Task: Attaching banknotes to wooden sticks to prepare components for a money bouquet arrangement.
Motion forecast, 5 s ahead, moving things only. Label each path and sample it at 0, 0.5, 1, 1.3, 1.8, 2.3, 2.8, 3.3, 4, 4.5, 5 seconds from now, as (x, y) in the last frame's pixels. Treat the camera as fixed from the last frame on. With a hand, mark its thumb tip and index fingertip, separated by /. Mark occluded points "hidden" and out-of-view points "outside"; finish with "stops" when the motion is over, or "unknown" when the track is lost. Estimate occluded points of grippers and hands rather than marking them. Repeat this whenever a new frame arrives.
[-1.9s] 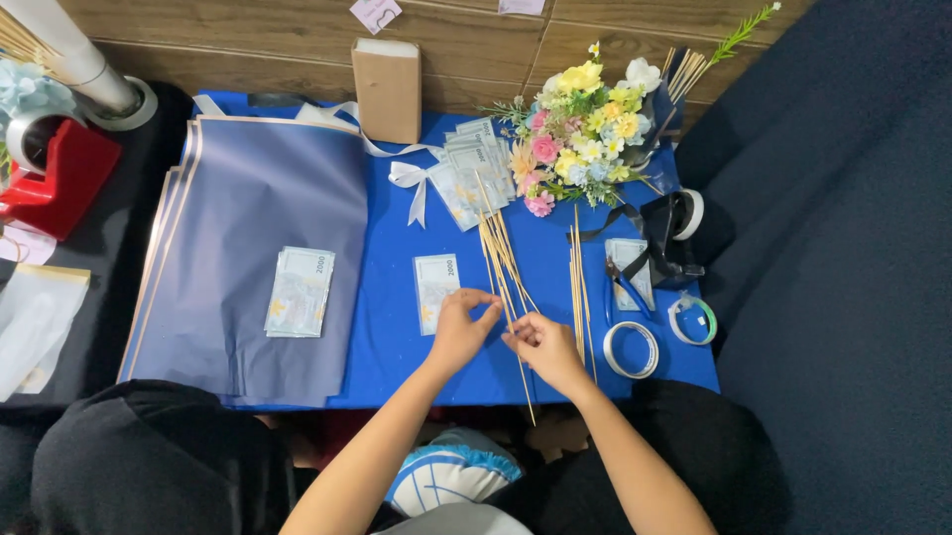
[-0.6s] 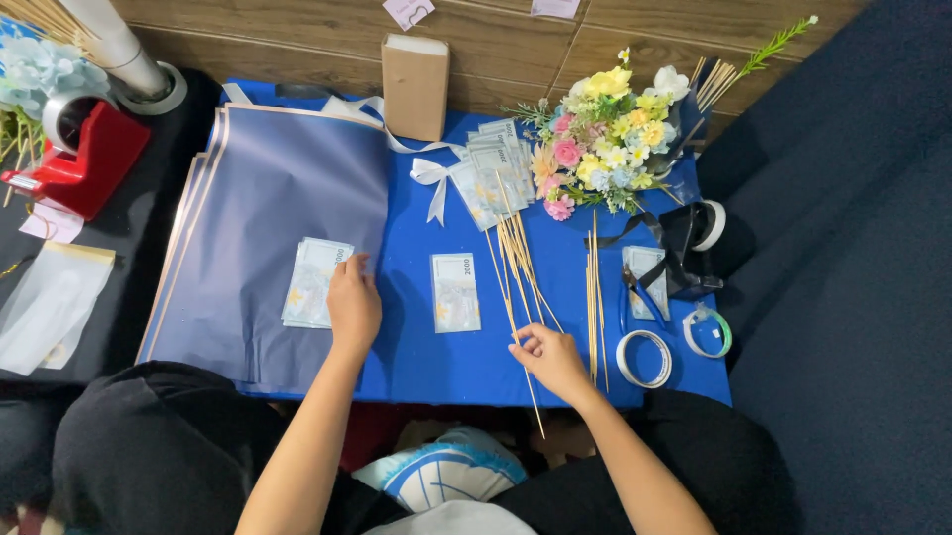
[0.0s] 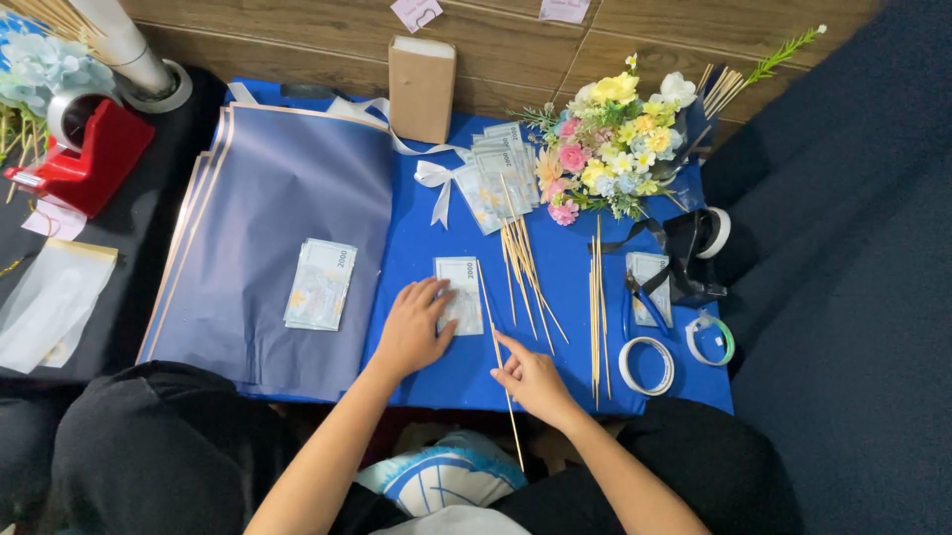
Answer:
wooden stick: (501, 367) (488, 374) (485, 375) stops
left hand: (453, 324)/(454, 295) (467, 300)/(463, 273) (468, 299)/(468, 267) (468, 299)/(468, 269) (467, 299)/(469, 273) (467, 300)/(469, 273) (469, 300)/(470, 274) (479, 323)/(470, 274) (483, 330)/(472, 275) stops
right hand: (495, 373)/(493, 337) (481, 377)/(478, 341) (476, 378)/(475, 342) (476, 379)/(476, 341) (478, 382)/(474, 343) (475, 383)/(474, 338) (476, 381)/(474, 337) (474, 381)/(474, 343) (613, 312)/(616, 306) (724, 285)/(719, 281) (727, 276)/(727, 275)

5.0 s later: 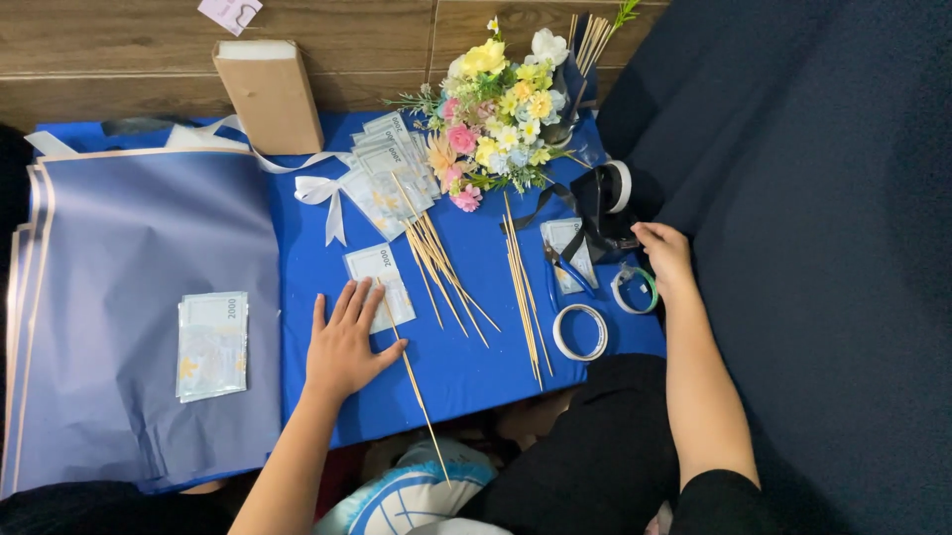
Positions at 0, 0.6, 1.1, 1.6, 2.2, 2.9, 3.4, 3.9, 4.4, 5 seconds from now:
left hand: (407, 342)/(382, 287) (407, 341)/(382, 287) (407, 341)/(382, 289) (406, 343)/(380, 289) (402, 343)/(380, 292) (397, 345)/(375, 286) (398, 344)/(377, 288) (397, 344)/(374, 287) (395, 344)/(372, 282) (397, 346)/(360, 283)
right hand: (634, 225)/(634, 223) (629, 246)/(630, 235) (624, 254)/(626, 236) (630, 265)/(629, 243) (529, 269)/(521, 250) (386, 286)/(392, 267) (379, 290)/(389, 271) (377, 291)/(402, 276) (382, 299)/(384, 299) (392, 275)/(395, 278)

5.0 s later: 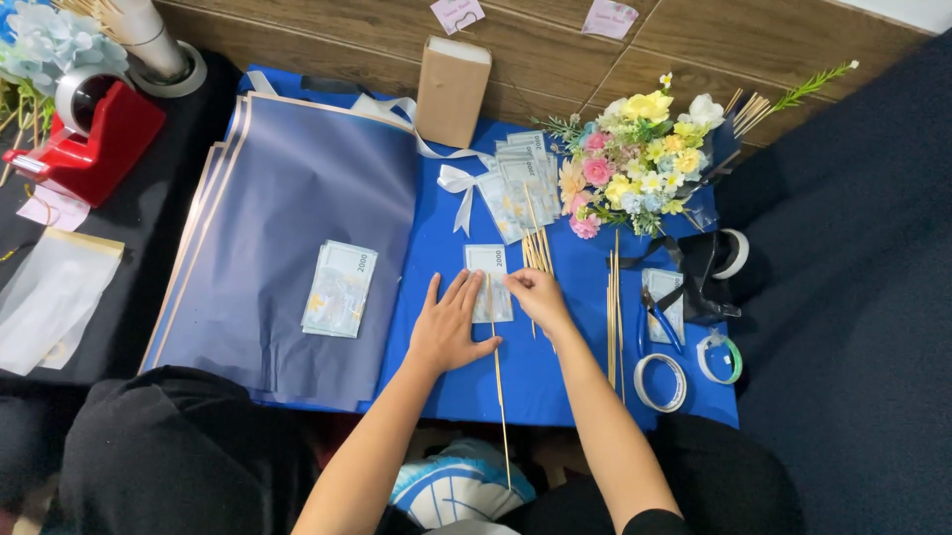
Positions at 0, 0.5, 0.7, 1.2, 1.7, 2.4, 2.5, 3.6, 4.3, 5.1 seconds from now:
right hand: (504, 276)/(504, 280) (499, 280)/(496, 282) (498, 279)/(495, 280) (496, 280)/(494, 280) (491, 283)/(503, 285) (698, 297)/(699, 298) (734, 302)/(738, 299) (731, 314)/(737, 305) (721, 324)/(726, 307) (599, 302)/(600, 277)

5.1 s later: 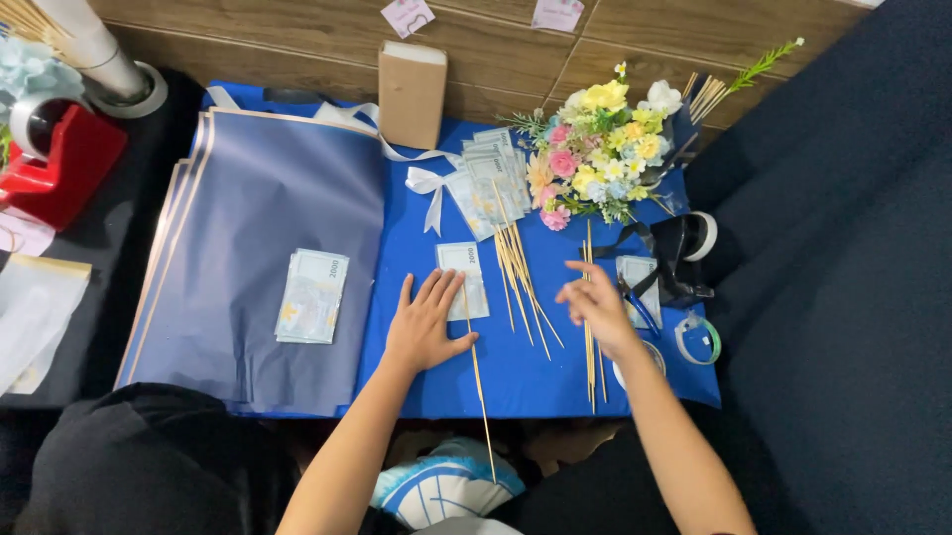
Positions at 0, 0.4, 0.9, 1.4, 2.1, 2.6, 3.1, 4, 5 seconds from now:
left hand: (476, 337)/(462, 273) (473, 338)/(462, 275) (471, 337)/(462, 275) (473, 337)/(460, 272) (474, 337)/(454, 271) (473, 338)/(451, 271) (474, 338)/(451, 272) (473, 340)/(451, 272) (443, 309)/(446, 272)
right hand: (569, 289)/(569, 264) (469, 283)/(472, 260) (458, 286)/(478, 262) (467, 292)/(467, 293) (477, 299)/(475, 297) (475, 305)/(471, 308) (467, 307)/(469, 309) (466, 310)/(476, 311) (466, 389)/(486, 382)

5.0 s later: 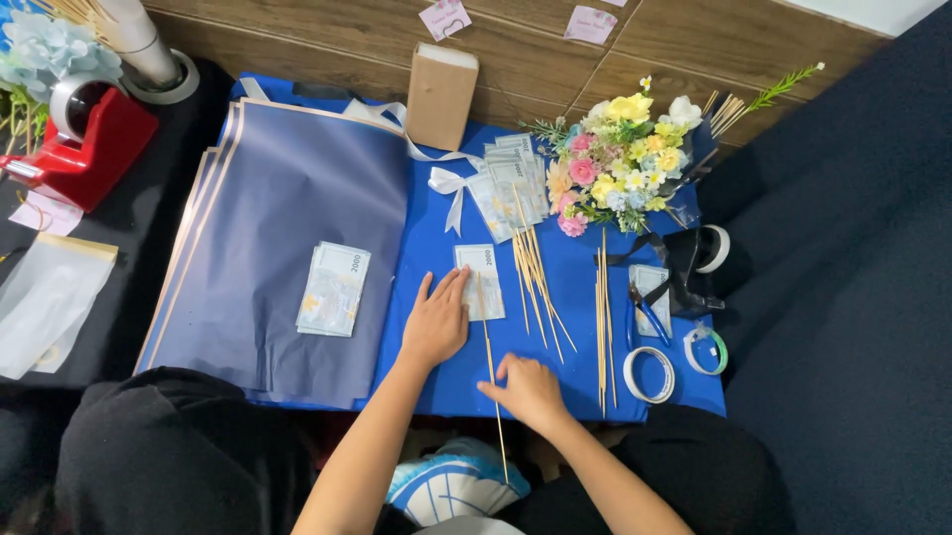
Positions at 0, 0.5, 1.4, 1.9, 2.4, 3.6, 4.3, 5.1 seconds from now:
wooden stick: (492, 380) (500, 359) hidden hidden hidden hidden hidden hidden
wooden stick: hidden hidden hidden (610, 328) (614, 321) (536, 343) (520, 324) (522, 327)
2000 banknote: hidden hidden (340, 288) (342, 282) (329, 290) (483, 280) stops
left hand: (461, 307)/(467, 271) (449, 292)/(430, 256) (449, 292)/(442, 270) (342, 293)/(298, 272) (318, 296)/(295, 288) (529, 318)/(520, 305) stops
right hand: (482, 386)/(501, 381) (507, 392)/(507, 379) (610, 332)/(616, 327) (605, 331)/(606, 334) (617, 336)/(619, 326) (532, 355)/(533, 330) (528, 349)/(525, 341) (529, 350)/(523, 344)

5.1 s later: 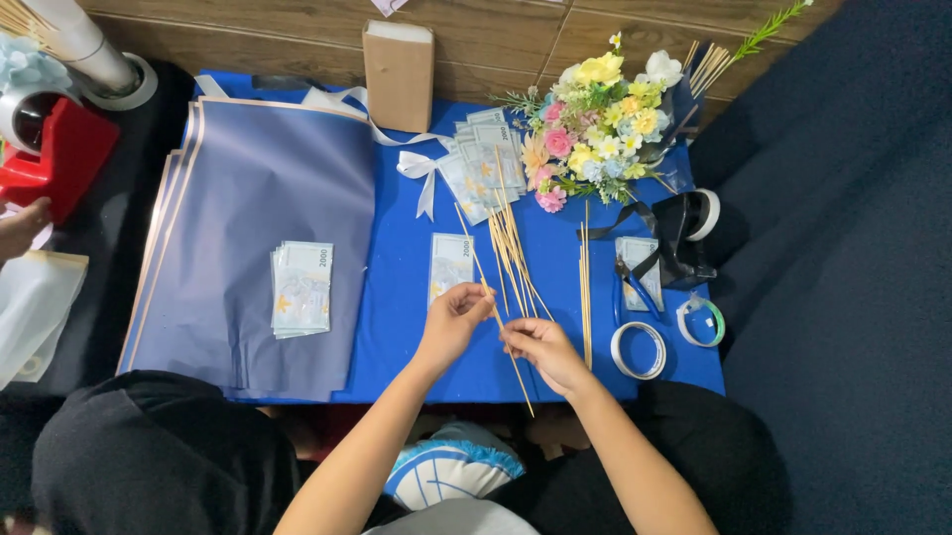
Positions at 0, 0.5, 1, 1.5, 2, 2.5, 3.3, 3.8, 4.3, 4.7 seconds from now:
wooden stick: (495, 312) (495, 318) (495, 328) (486, 332) (488, 345) (475, 351) stops
left hand: (495, 299)/(497, 294) (494, 303)/(497, 298) (494, 311)/(497, 307) (485, 315)/(484, 313) (437, 291)/(446, 270) (447, 289)/(445, 260) (447, 288)/(453, 265) stops
right hand: (505, 335)/(499, 329) (502, 334)/(494, 334) (495, 340)/(492, 343) (486, 354)/(491, 328) (486, 356)/(482, 326) (476, 364)/(472, 326) (472, 364)/(464, 330) stops

